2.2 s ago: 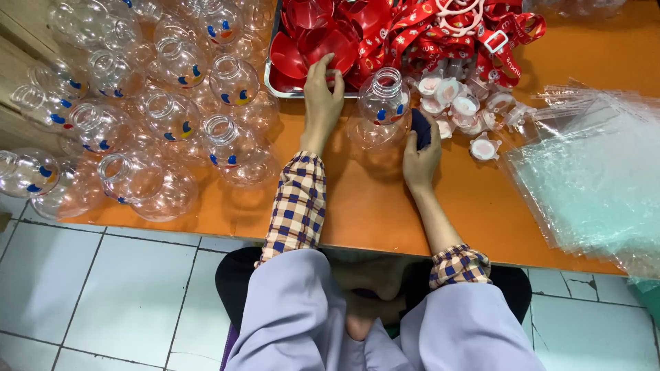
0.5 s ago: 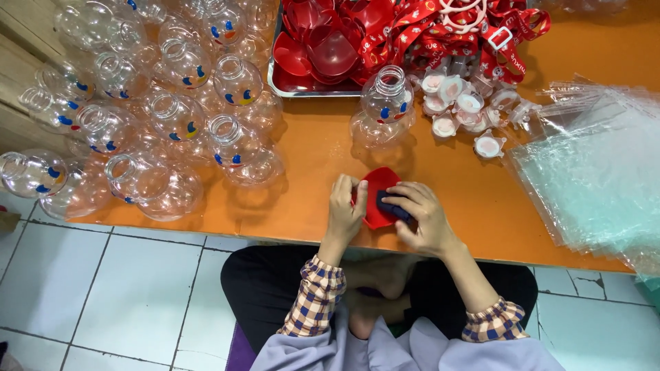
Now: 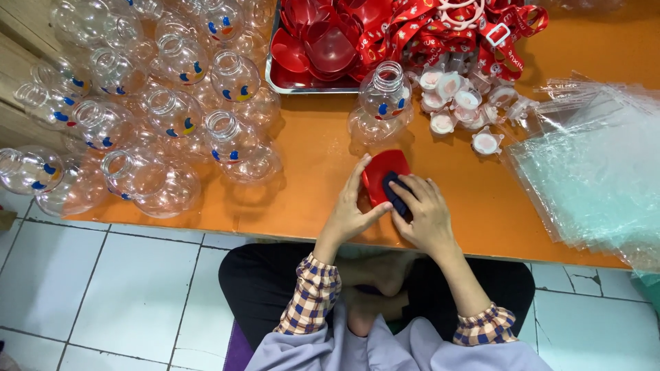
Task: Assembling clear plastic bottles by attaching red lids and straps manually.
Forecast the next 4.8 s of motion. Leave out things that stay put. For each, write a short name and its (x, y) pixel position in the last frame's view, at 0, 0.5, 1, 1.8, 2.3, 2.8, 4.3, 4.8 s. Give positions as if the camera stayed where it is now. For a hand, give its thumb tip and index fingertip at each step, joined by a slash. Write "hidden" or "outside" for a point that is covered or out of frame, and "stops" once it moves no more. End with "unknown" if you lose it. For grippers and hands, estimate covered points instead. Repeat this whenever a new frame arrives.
dark blue cloth: (396, 193) (382, 189) (381, 188) (387, 179) (387, 183) (380, 193) (384, 180) (374, 184)
right hand: (391, 209)/(389, 185) (380, 215)/(370, 186) (384, 213)/(372, 188) (394, 202)/(390, 178) (390, 208)/(385, 182) (387, 215)/(380, 190) (389, 201)/(383, 178) (383, 208)/(376, 188)

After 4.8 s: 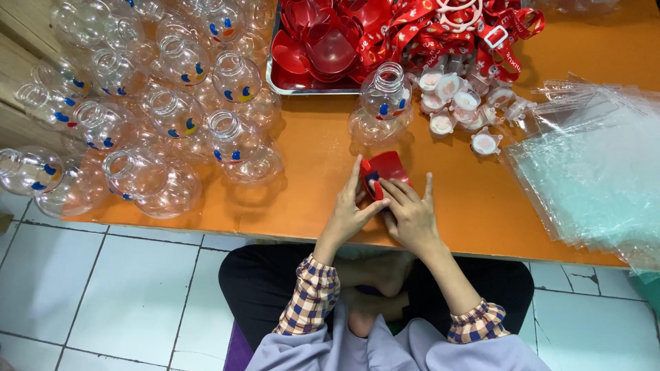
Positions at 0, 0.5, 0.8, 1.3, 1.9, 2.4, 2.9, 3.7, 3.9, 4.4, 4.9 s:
dark blue cloth: (374, 184) (386, 194) (394, 202) (392, 200) (379, 195) (377, 189) (388, 201) (383, 197) (381, 193) (385, 186) (383, 199)
left hand: (391, 203)/(361, 154) (385, 197)/(361, 155) (381, 193)/(366, 158) (379, 195)/(377, 164) (366, 186)/(367, 167) (366, 182)/(373, 166) (366, 180)/(376, 169) (366, 183)/(370, 158) stops
right hand: (384, 208)/(377, 188) (379, 209)/(380, 188) (388, 211)/(389, 199) (383, 204)/(385, 195) (388, 209)/(376, 194) (377, 208)/(370, 188) (379, 211)/(379, 199) (376, 210)/(377, 192) (376, 212)/(370, 194) (380, 205)/(375, 181) (379, 213)/(375, 196)

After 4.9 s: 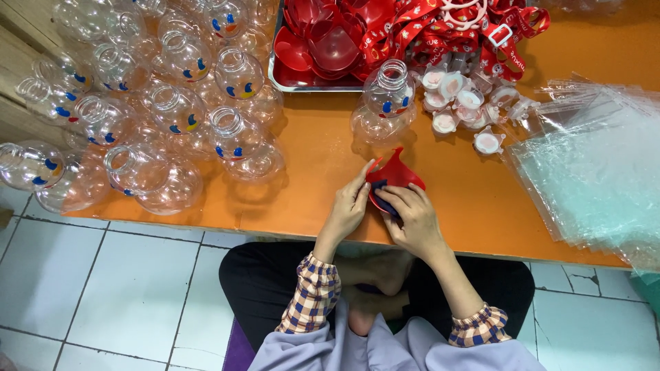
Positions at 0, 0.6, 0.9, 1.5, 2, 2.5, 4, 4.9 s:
dark blue cloth: (385, 198) (389, 199) (384, 185) (393, 183) (406, 185) (404, 184) (394, 209) (382, 202)
right hand: (381, 212)/(377, 194) (384, 211)/(384, 204) (383, 207)/(372, 190) (383, 208)/(376, 185) (378, 206)/(389, 180) (391, 208)/(394, 176) (385, 212)/(389, 202) (390, 218)/(368, 192)

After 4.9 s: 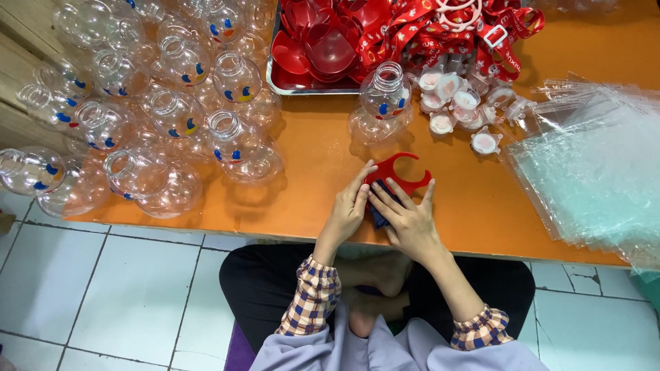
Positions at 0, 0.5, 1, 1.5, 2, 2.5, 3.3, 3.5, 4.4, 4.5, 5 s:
red plastic cape-shaped bottle clip: (391, 183) (388, 184) (386, 187) (386, 187) (386, 186) (382, 181) (381, 182) (383, 182) (376, 187) stops
dark blue cloth: (381, 203) (384, 204) (394, 208) (390, 208) (378, 202) (394, 190) (392, 193) (391, 196) (399, 188) (390, 189) (403, 188)
left hand: (366, 185)/(378, 166) (362, 183)/(373, 165) (361, 181)/(371, 164) (360, 181)/(371, 166) (361, 182)/(372, 167) (359, 182)/(368, 164) (362, 181)/(365, 161) (378, 192)/(365, 159) (397, 215)/(367, 159) (393, 213)/(363, 159) (392, 210)/(356, 156)
right hand: (389, 219)/(367, 193) (383, 219)/(378, 197) (385, 213)/(389, 203) (379, 218)/(382, 207) (381, 217)/(370, 197) (372, 211)/(384, 181) (388, 211)/(386, 187) (385, 211)/(382, 191) (403, 209)/(397, 179) (395, 216)/(386, 185) (406, 208)/(400, 178)

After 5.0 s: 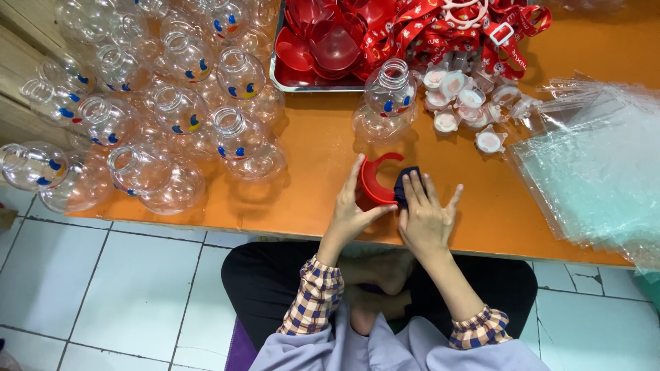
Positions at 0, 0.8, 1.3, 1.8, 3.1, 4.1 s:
red plastic cape-shaped bottle clip: (377, 185) (378, 186) (383, 186) (386, 187) stops
dark blue cloth: (405, 187) (403, 188) (385, 196) (380, 197) (386, 204) (387, 193)
left hand: (395, 209)/(359, 154) (395, 211)/(360, 155) (392, 215)/(362, 159) (394, 217)/(368, 161) (395, 224)/(371, 172) (390, 225)/(376, 172)
right hand: (408, 207)/(403, 177) (400, 210)/(400, 177) (391, 230)/(378, 199) (394, 230)/(376, 189) (391, 225)/(378, 202) (371, 219)/(384, 175)

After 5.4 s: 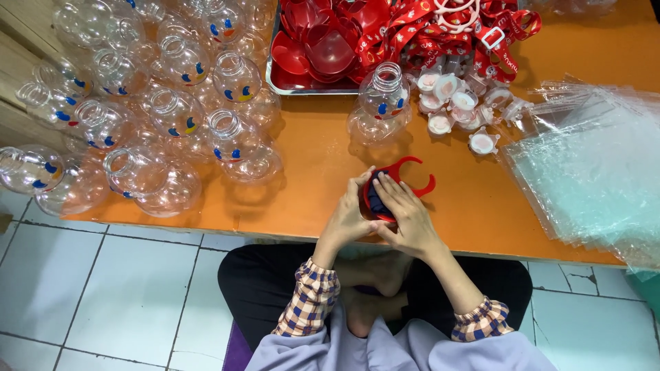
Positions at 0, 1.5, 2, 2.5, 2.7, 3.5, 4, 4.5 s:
red plastic cape-shaped bottle clip: (390, 191) (389, 190) (389, 190) (387, 187) (386, 189) (379, 186) (374, 195) (380, 194)
dark blue cloth: (378, 195) (375, 190) (376, 194) (385, 211) (381, 195) (398, 205) (400, 208) (405, 194)
left hand: (385, 228)/(371, 178) (386, 225)/(370, 178) (386, 225)/(368, 177) (384, 227)/(368, 178) (384, 223)/(366, 176) (390, 215)/(359, 172) (367, 193)/(364, 181) (363, 191)/(369, 208)
right hand: (371, 223)/(374, 183) (364, 223)/(369, 177) (366, 222)/(372, 179) (389, 212)/(377, 203) (369, 216)/(374, 184) (392, 210)/(388, 192) (405, 216)/(394, 202) (411, 206)/(402, 184)

